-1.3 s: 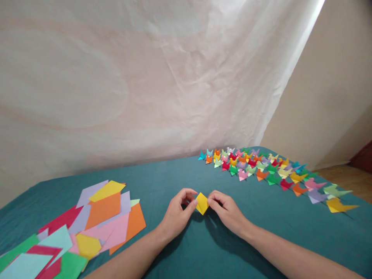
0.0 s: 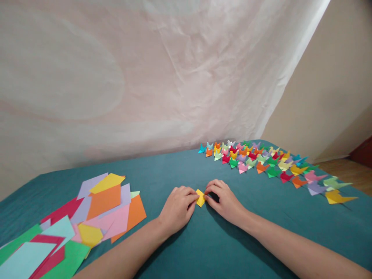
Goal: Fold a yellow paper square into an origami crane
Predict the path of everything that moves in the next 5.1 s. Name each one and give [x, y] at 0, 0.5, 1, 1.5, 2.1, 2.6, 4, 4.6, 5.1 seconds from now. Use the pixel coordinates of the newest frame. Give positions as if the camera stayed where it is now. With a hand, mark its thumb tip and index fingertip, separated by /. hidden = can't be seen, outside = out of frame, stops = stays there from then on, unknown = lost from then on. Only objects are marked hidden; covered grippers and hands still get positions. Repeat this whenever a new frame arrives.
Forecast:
left hand: [196, 202]/[203, 200] [197, 204]/[199, 203] [197, 212]/[202, 207] [194, 207]/[200, 205] [197, 204]/[198, 203] [197, 203]/[199, 202] [195, 201]/[195, 202] [195, 201]/[195, 202] [195, 200]/[197, 199]
right hand: [207, 197]/[205, 197] [209, 203]/[205, 205] [210, 208]/[205, 207] [209, 206]/[204, 206] [209, 208]/[204, 207] [209, 207]/[204, 206] [207, 208]/[202, 208] stops

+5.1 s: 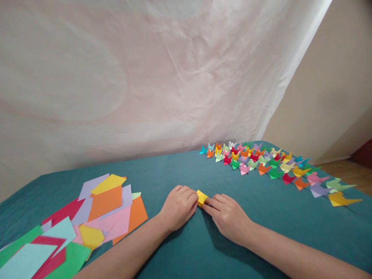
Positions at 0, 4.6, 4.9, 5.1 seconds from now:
left hand: [197, 202]/[199, 201] [199, 204]/[206, 197] stops

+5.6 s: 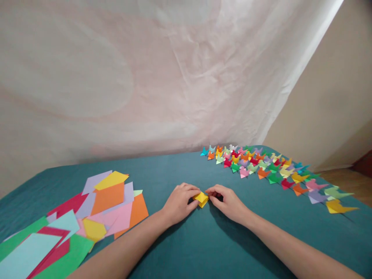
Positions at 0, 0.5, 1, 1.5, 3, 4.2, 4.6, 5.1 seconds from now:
left hand: [199, 201]/[204, 195] [204, 199]/[205, 194] [204, 198]/[201, 195] [201, 197]/[201, 194] [204, 196]/[205, 192] [203, 194]/[207, 191] [204, 195]/[207, 192] [206, 201]/[206, 191]
right hand: [212, 198]/[205, 195] [210, 196]/[204, 196] [208, 195]/[204, 196] [206, 196]/[204, 196] stops

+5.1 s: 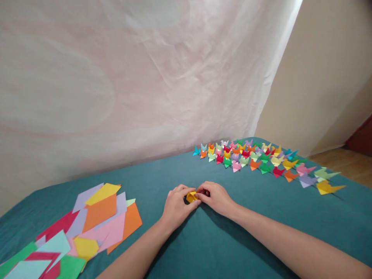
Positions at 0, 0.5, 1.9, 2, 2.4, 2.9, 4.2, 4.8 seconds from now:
right hand: [197, 195]/[197, 195] [198, 195]/[197, 196] [202, 196]/[199, 196] [202, 196]/[199, 196] [200, 195]/[199, 197] [199, 196]/[202, 199] [205, 196]/[201, 198] [204, 203]/[200, 201]

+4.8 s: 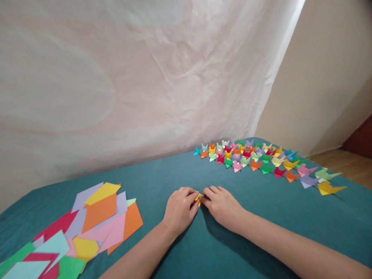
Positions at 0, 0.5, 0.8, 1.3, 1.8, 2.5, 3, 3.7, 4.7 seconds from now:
left hand: [198, 201]/[201, 197] [198, 199]/[202, 195] [197, 199]/[201, 196] [198, 200]/[201, 198] [198, 203]/[202, 198] [199, 202]/[202, 198] [198, 203]/[202, 198] [191, 208]/[202, 199] [191, 205]/[203, 198]

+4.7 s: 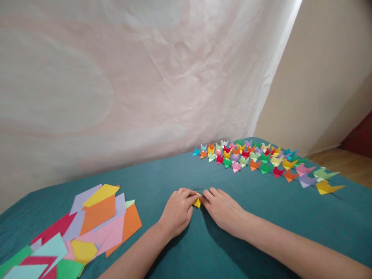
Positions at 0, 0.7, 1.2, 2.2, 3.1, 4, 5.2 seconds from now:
left hand: [190, 205]/[202, 199] [195, 205]/[203, 199] [193, 205]/[203, 197] [185, 214]/[203, 210] [185, 216]/[202, 212] [189, 200]/[194, 196] [187, 199]/[192, 198]
right hand: [208, 206]/[202, 201] [210, 201]/[205, 201] [207, 199]/[203, 199] [209, 198]/[197, 198] [213, 204]/[198, 205] [203, 205]/[197, 203] [195, 194]/[194, 196]

